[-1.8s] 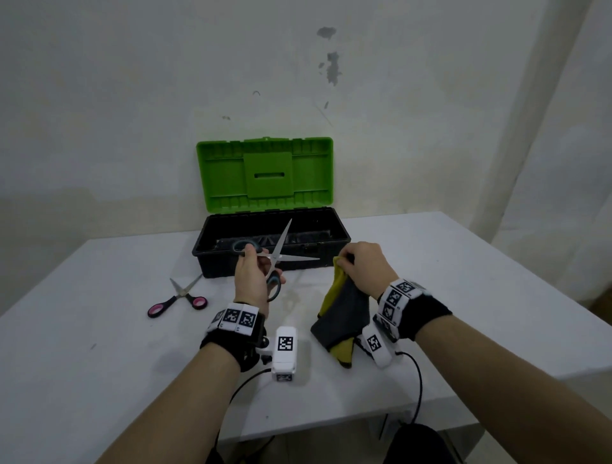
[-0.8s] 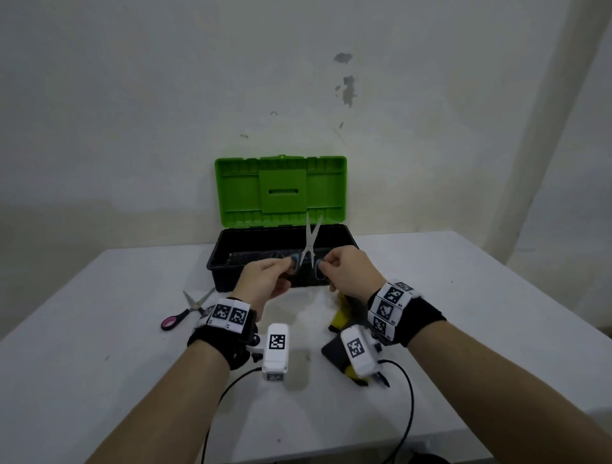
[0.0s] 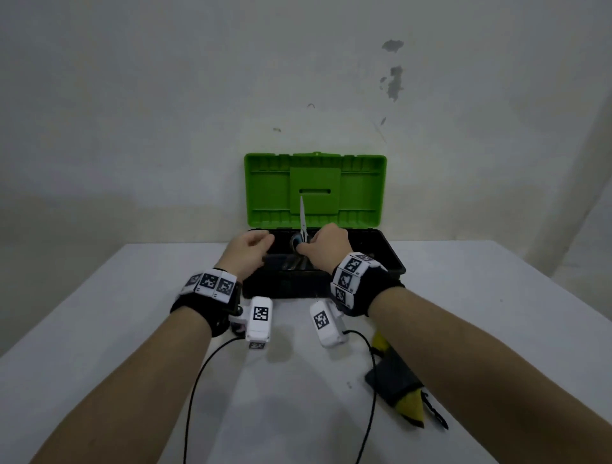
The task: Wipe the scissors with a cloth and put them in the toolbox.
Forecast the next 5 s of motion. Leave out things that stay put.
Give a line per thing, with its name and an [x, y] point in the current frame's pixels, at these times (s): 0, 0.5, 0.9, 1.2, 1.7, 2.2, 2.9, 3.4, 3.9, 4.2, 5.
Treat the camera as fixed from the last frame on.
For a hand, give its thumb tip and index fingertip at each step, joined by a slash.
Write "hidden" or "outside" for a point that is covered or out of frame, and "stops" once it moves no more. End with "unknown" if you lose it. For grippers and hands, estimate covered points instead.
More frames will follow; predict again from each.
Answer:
pink and black scissors: hidden hidden hidden hidden [228, 327] [257, 332] [347, 321] [356, 324] [370, 324] [374, 329] [371, 323]
yellow and grey cloth: [397, 383] [397, 383] [397, 383] [397, 383] [397, 383] [385, 379] [409, 367] [419, 390] [424, 395] [421, 400] [438, 390]
left hand: [274, 236]/[273, 235] [240, 261]/[250, 255] [240, 260]/[244, 253] [235, 266]/[237, 264] [206, 325]/[205, 328] [231, 330]/[230, 339] [325, 322]/[328, 320] [351, 319]/[343, 331] [367, 318]/[359, 329] [371, 326]/[357, 337] [369, 319]/[354, 334]
right hand: [297, 245]/[315, 252] [261, 263]/[276, 259] [256, 256]/[268, 255] [260, 254]/[277, 258] [349, 291]/[353, 293] [371, 339]/[377, 319] [399, 295]/[396, 297] [375, 316]/[373, 308] [368, 312]/[366, 305] [369, 318]/[364, 311] [385, 296]/[383, 295]

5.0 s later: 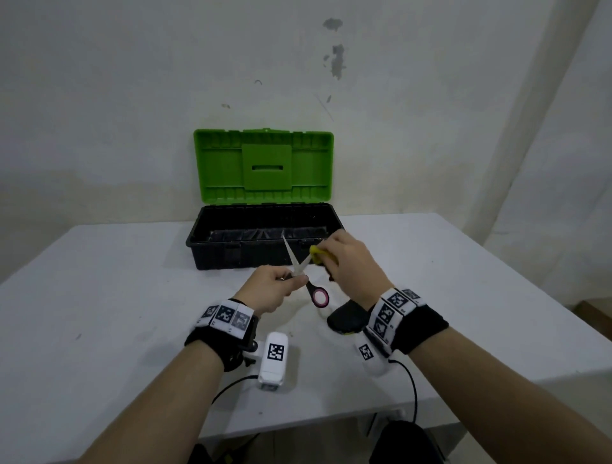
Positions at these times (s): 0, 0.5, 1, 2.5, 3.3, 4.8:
pink and black scissors: [300, 273] [305, 277] [303, 273] [302, 281] [298, 268] [282, 266]
yellow and grey cloth: [344, 316] [344, 321] [348, 319] [351, 310] [352, 301] [348, 329]
left hand: [306, 274]/[294, 289] [311, 280]/[296, 291] [308, 277]/[304, 288] [309, 285]/[289, 298] [288, 270]/[287, 267] [285, 262]/[288, 260]
right hand: [318, 253]/[318, 253] [311, 267]/[306, 264] [314, 264]/[311, 264] [330, 244]/[328, 251] [320, 255]/[323, 258] [300, 279]/[295, 274]

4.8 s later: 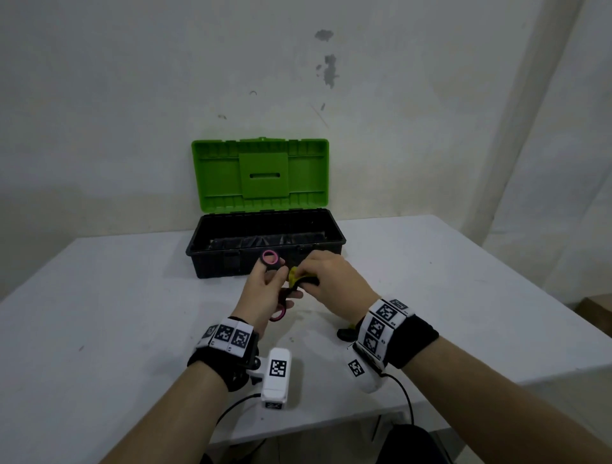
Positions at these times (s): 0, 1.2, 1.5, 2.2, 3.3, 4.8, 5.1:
pink and black scissors: [280, 272] [275, 265] [293, 280] [294, 277] [294, 272] [293, 279] [280, 266]
yellow and grey cloth: [347, 332] [343, 333] [347, 321] [352, 322] [352, 321] [354, 297] [313, 303]
left hand: [283, 268]/[286, 266] [281, 261]/[288, 280] [283, 266]/[294, 281] [285, 262]/[297, 276] [284, 257]/[292, 274] [280, 265]/[293, 278] [283, 262]/[291, 280]
right hand: [299, 284]/[293, 280] [305, 278]/[292, 277] [320, 257]/[306, 258] [304, 275]/[308, 260] [314, 254]/[308, 253] [333, 244]/[326, 248] [295, 271]/[291, 276]

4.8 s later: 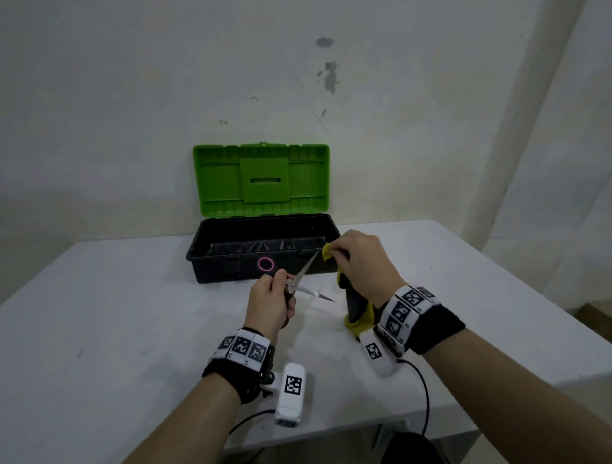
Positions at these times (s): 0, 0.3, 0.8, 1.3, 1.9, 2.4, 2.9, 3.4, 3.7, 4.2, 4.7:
pink and black scissors: [294, 285] [281, 272] [275, 269] [288, 284] [271, 281] [288, 281] [292, 283] [299, 285] [304, 283] stops
yellow and grey cloth: [355, 303] [314, 310] [307, 315] [330, 320] [340, 302] [345, 305] [331, 310] [330, 310] [337, 318] stops
left hand: [281, 271]/[294, 284] [284, 268]/[292, 286] [278, 265]/[296, 278] [279, 268]/[293, 284] [257, 261]/[270, 272] [283, 285]/[286, 280] [296, 287]/[289, 281] [300, 286]/[297, 283] [301, 284]/[302, 283] [304, 281]/[302, 286] [309, 284]/[303, 289]
right hand: [335, 249]/[327, 254] [296, 276]/[292, 282] [291, 285]/[286, 290] [304, 268]/[298, 271] [339, 249]/[334, 253] [333, 256]/[331, 261] [312, 271]/[309, 264] [318, 262]/[309, 261] [318, 273]/[313, 261] [309, 283]/[308, 282] [321, 276]/[314, 275]

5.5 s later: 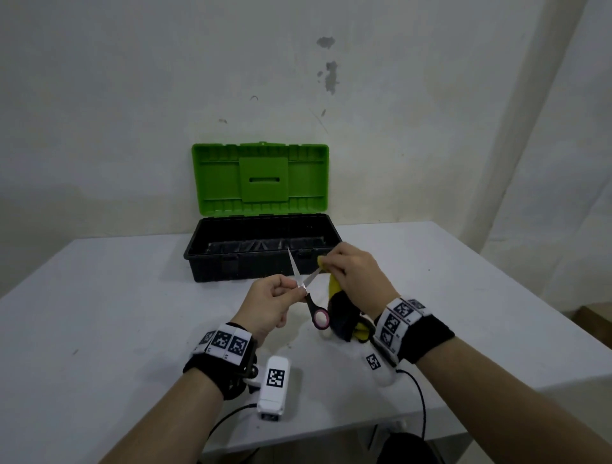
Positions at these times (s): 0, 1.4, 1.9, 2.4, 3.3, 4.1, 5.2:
pink and black scissors: [303, 287] [303, 290] [302, 295] [304, 289] [283, 274] stops
yellow and grey cloth: [342, 308] [344, 314] [349, 310] [336, 310] [328, 308] [322, 307] [336, 302]
left hand: [301, 289]/[297, 291] [302, 293]/[299, 294] [300, 297]/[296, 298] [299, 291]/[295, 284] [292, 271]/[294, 270] [286, 271]/[286, 275] [281, 267]/[281, 270]
right hand: [326, 266]/[320, 264] [330, 275]/[321, 273] [335, 266]/[329, 267] [319, 271]/[318, 267] [306, 272]/[301, 265] [306, 270]/[305, 274] [320, 249]/[319, 252]

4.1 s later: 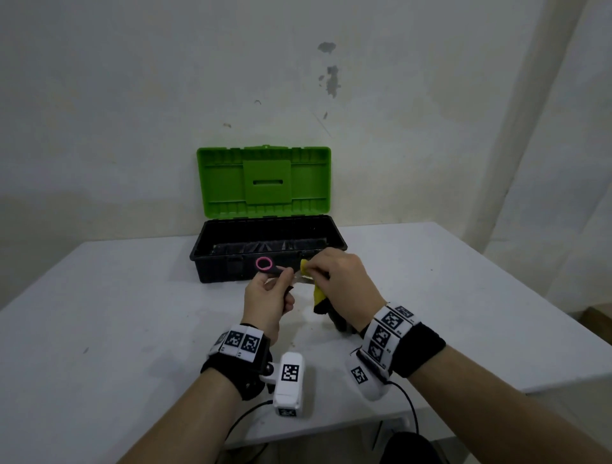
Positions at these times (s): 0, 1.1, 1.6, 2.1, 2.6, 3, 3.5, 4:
pink and black scissors: [290, 276] [289, 275] [283, 269] [280, 266] [290, 276] [290, 274] [281, 272] [281, 273]
yellow and grey cloth: [325, 305] [339, 301] [325, 300] [318, 304] [332, 302] [328, 306] [311, 315] [312, 320]
left hand: [290, 271]/[290, 274] [285, 266]/[285, 269] [281, 263]/[283, 268] [284, 263]/[287, 267] [284, 267]/[286, 270] [284, 267]/[286, 269] [275, 264]/[289, 276] [275, 265]/[289, 274]
right hand: [309, 270]/[308, 273] [323, 248]/[322, 251] [306, 266]/[301, 268] [299, 270]/[297, 273] [315, 251]/[317, 261] [311, 260]/[310, 266] [296, 285]/[291, 287] [299, 291]/[285, 287]

